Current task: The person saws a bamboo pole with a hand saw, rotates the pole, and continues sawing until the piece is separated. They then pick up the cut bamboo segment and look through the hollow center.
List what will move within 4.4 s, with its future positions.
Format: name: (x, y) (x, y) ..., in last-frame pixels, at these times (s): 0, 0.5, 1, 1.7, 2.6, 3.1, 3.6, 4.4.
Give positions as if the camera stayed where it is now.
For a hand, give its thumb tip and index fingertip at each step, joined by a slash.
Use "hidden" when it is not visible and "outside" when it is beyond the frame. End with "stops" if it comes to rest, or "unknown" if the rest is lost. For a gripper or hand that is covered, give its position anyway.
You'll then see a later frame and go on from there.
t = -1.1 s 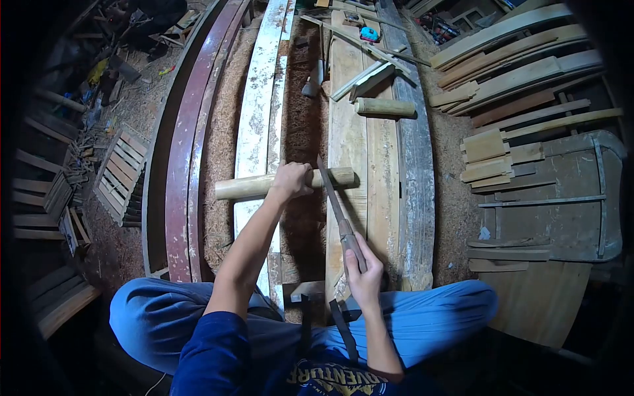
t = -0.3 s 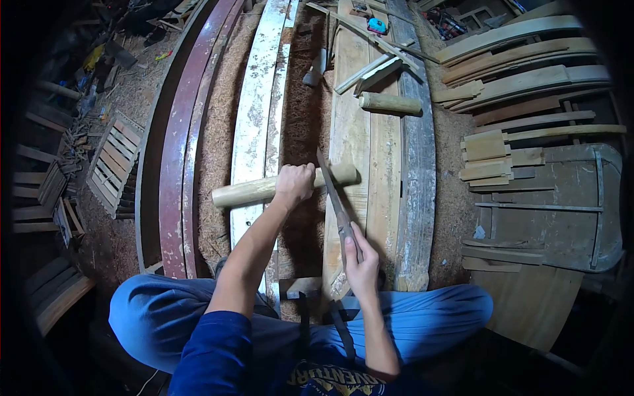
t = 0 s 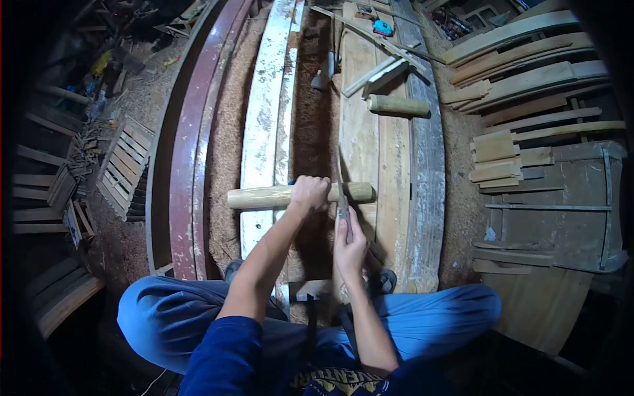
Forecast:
narrow hand saw: (343, 198) (347, 220) (348, 224) (343, 196) (353, 228) (353, 224) (363, 217) hidden
right hand: (343, 220)/(349, 209) (351, 244)/(358, 229) (355, 251)/(358, 236) (347, 218)/(352, 207) (357, 259)/(363, 245) (359, 251)/(362, 239) (373, 242)/(376, 231) unknown

